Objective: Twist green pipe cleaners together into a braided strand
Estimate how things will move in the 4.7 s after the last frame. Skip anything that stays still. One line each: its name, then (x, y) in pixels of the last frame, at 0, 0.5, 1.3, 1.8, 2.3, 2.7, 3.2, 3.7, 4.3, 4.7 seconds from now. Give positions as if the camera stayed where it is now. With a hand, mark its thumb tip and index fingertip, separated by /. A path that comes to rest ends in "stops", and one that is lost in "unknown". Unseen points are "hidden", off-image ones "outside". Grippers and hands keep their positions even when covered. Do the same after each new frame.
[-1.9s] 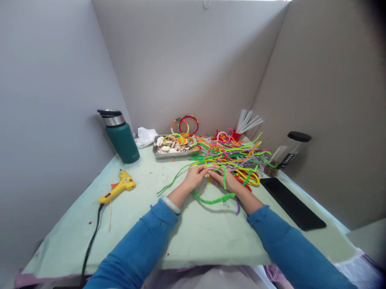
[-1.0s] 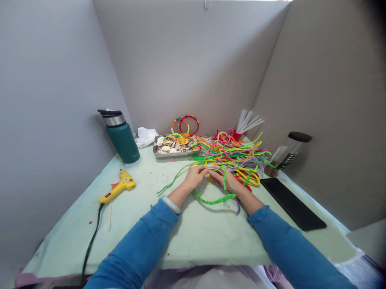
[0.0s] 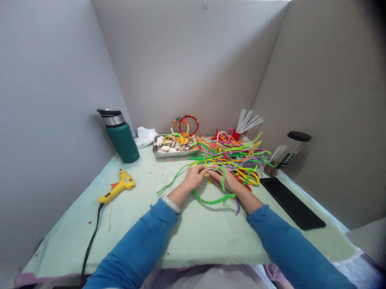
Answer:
left hand: (208, 170)/(208, 176) (208, 170)/(207, 176) (206, 169)/(207, 173) (207, 170)/(207, 173) (207, 169)/(208, 174) (206, 169)/(206, 174) (206, 168)/(208, 170) (206, 169)/(206, 176) (206, 168)/(207, 173) (205, 168)/(208, 168)

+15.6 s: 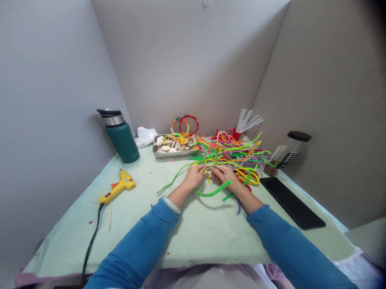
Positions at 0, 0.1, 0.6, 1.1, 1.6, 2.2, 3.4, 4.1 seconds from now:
left hand: (205, 168)/(210, 166) (205, 168)/(210, 166) (206, 169)/(211, 166) (206, 170)/(210, 166) (205, 171)/(207, 165) (206, 170)/(208, 166) (206, 169)/(205, 173) (206, 170)/(205, 175)

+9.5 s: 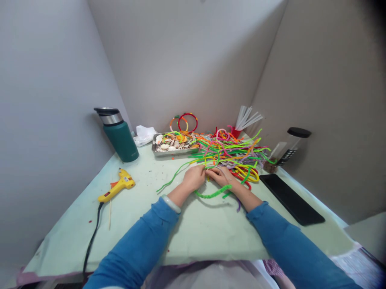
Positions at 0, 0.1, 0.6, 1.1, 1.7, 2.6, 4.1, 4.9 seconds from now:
right hand: (207, 172)/(211, 179) (207, 171)/(212, 180) (208, 170)/(212, 178) (209, 168)/(211, 179) (211, 165)/(210, 175) (210, 168)/(213, 175) stops

